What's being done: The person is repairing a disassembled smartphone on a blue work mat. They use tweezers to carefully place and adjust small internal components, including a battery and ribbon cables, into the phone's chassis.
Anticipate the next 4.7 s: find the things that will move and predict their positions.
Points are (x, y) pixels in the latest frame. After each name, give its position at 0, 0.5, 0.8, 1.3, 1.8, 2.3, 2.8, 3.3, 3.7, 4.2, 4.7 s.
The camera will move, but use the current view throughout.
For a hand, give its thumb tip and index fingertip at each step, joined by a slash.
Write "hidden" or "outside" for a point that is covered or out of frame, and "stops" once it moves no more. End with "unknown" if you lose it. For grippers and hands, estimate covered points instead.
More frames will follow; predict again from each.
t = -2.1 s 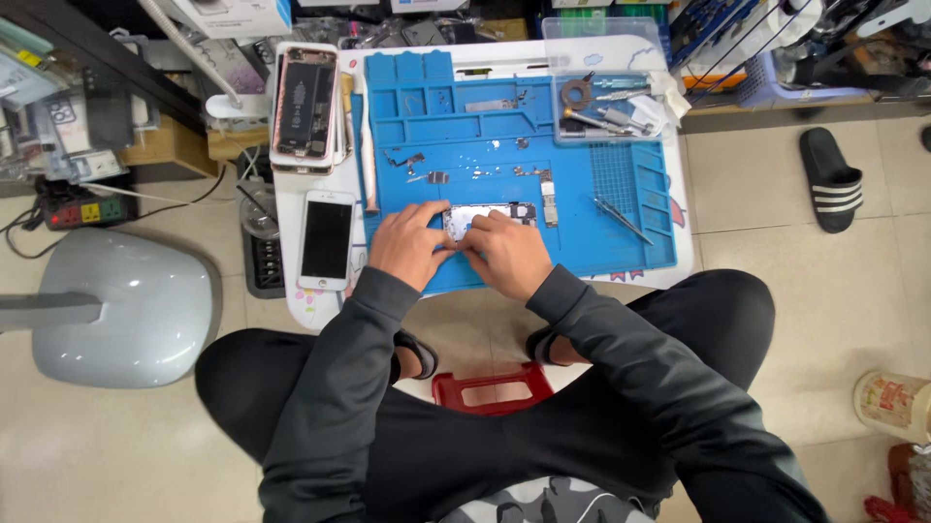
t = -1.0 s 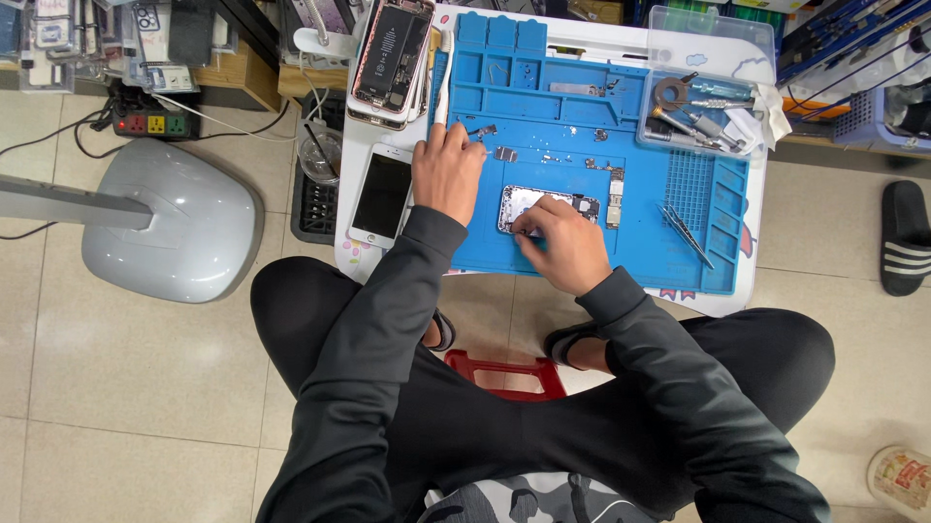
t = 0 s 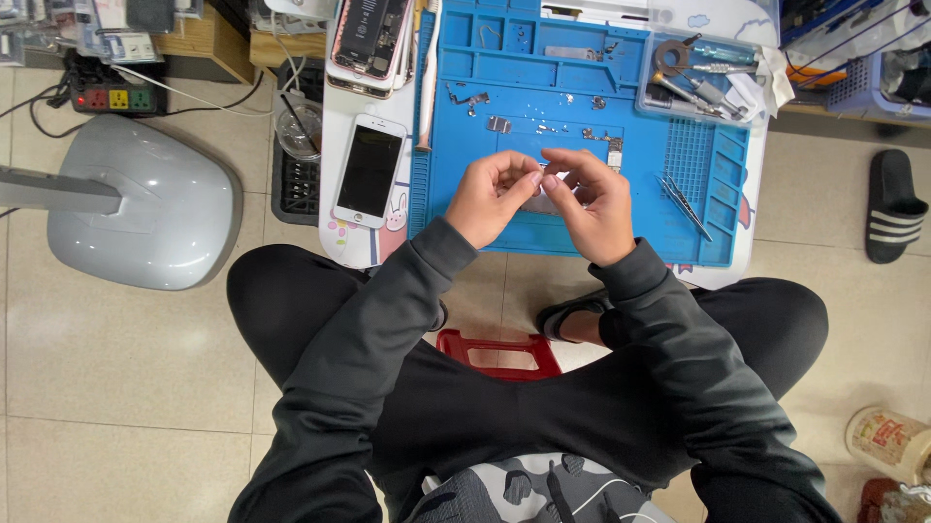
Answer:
small flex cable part: (541, 176) (546, 169) (547, 163) (562, 162) (553, 174) (546, 178) (542, 182) (513, 203) stops
left hand: (540, 175)/(543, 172) (550, 178)/(552, 159) (546, 171)/(551, 149) (549, 183)/(573, 157) (548, 171)/(559, 160) (540, 173)/(546, 176) (534, 175)/(543, 181) (499, 199)/(499, 200) stops
right hand: (547, 174)/(544, 154) (558, 170)/(558, 167) (570, 163)/(567, 163) (561, 166)/(558, 160) (552, 181)/(548, 177) (554, 185)/(549, 176) (552, 184)/(547, 179) (535, 200)/(530, 201) (534, 197)/(528, 203) (531, 201)/(522, 203) (530, 205)/(524, 204)

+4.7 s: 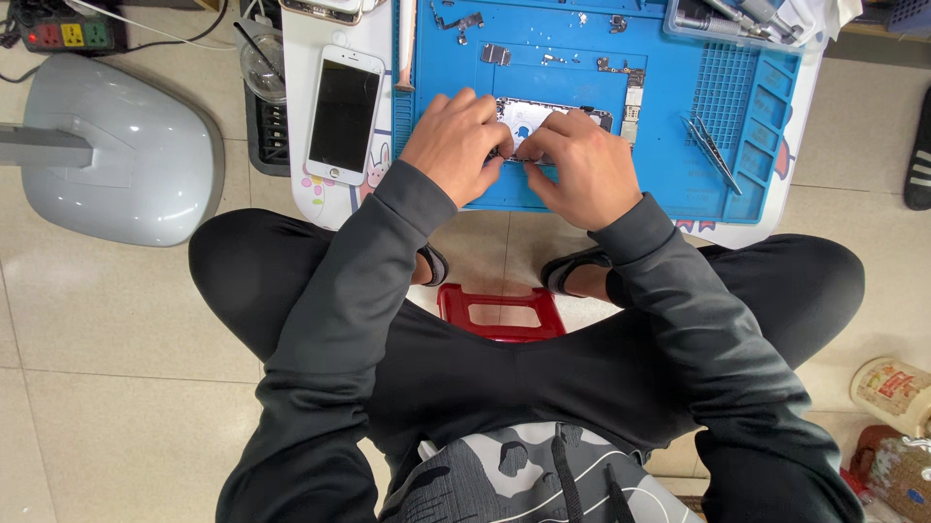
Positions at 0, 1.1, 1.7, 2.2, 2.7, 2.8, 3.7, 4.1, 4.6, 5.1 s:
silver phone chassis: (550, 126) (554, 125) (559, 123) (560, 121) (569, 127) (571, 134) (590, 152) (588, 112) (577, 105) (580, 101)
left hand: (499, 155)/(501, 152) (497, 148)/(494, 154) (503, 156)/(504, 159) (512, 148)/(492, 157) (514, 156)/(530, 85) (517, 156)/(531, 98) (523, 158)/(519, 149) (521, 119)/(519, 111) stops
right hand: (532, 158)/(525, 156) (550, 162)/(530, 144) (537, 147)/(520, 152) (537, 155)/(528, 157) (549, 155)/(539, 168) (545, 160)/(537, 172) (540, 189)/(528, 170) (548, 184)/(536, 153) (540, 169)/(531, 141) (698, 146)/(723, 120)

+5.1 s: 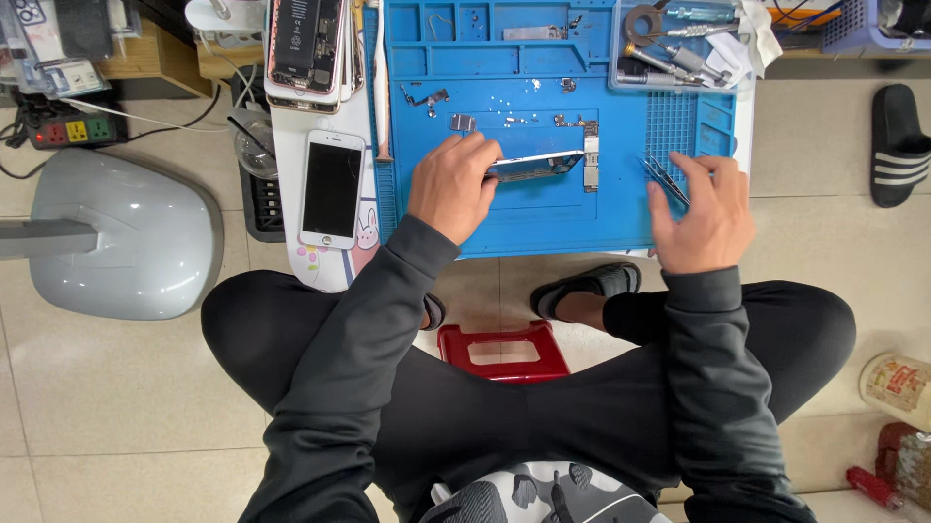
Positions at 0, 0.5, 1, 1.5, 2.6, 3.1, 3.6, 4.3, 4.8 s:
curved metal tweezers: (668, 183) (705, 187) (724, 157) (710, 168) (698, 166) (696, 168) (690, 166) (692, 167) (685, 161)
right hand: (655, 183)/(671, 159) (713, 190)/(712, 172) (712, 160)/(708, 156) (691, 156)/(687, 156) (680, 158)/(676, 157) (676, 159)/(672, 155) (669, 160)/(669, 154) (672, 159)/(669, 154) (667, 154)/(662, 152)

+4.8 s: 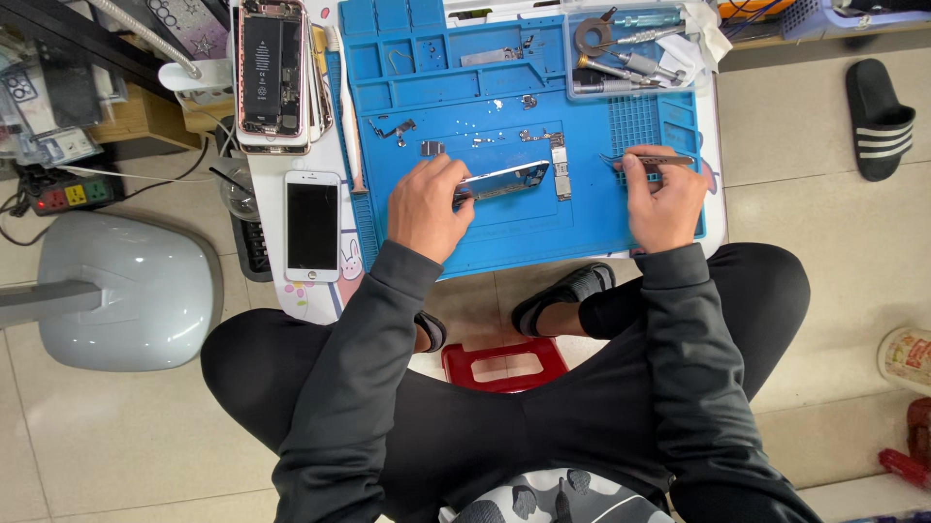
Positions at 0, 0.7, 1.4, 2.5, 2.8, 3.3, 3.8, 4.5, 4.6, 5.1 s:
curved metal tweezers: (650, 160) (654, 169) (648, 175) (633, 190) (632, 195) (639, 187) (543, 220) (519, 216) stops
right hand: (632, 156)/(628, 154) (636, 165)/(632, 162) (633, 168)/(629, 166) (622, 183)/(613, 175) (622, 188)/(612, 183) (628, 171)/(617, 171) (524, 211)/(516, 209) (503, 208)/(493, 204) stops

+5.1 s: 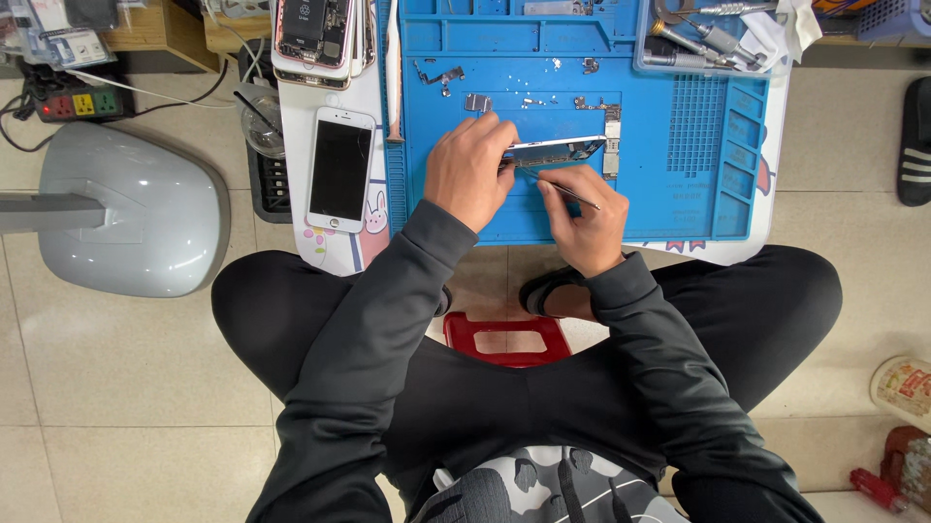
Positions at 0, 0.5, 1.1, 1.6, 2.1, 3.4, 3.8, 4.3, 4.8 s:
curved metal tweezers: (564, 190) (566, 190) (596, 195) (719, 151) (708, 150) hidden (696, 154) stops
grey precision screwdriver: (722, 41) (722, 41) (722, 41) (722, 41) (722, 41) (604, 112) (562, 134) stops
left hand: (506, 164)/(508, 155) (506, 165)/(509, 154) (505, 166)/(508, 155) (505, 164)/(506, 154) (508, 162)/(509, 154) (505, 164)/(519, 139) (507, 163)/(515, 142) (507, 165)/(515, 141) (503, 163)/(508, 153)
right hand: (547, 178)/(537, 173) (547, 180)/(538, 175) (573, 186)/(570, 180) (713, 160)/(711, 143) (695, 176)/(705, 152) (593, 99)/(584, 113) (549, 126)/(553, 136) stops

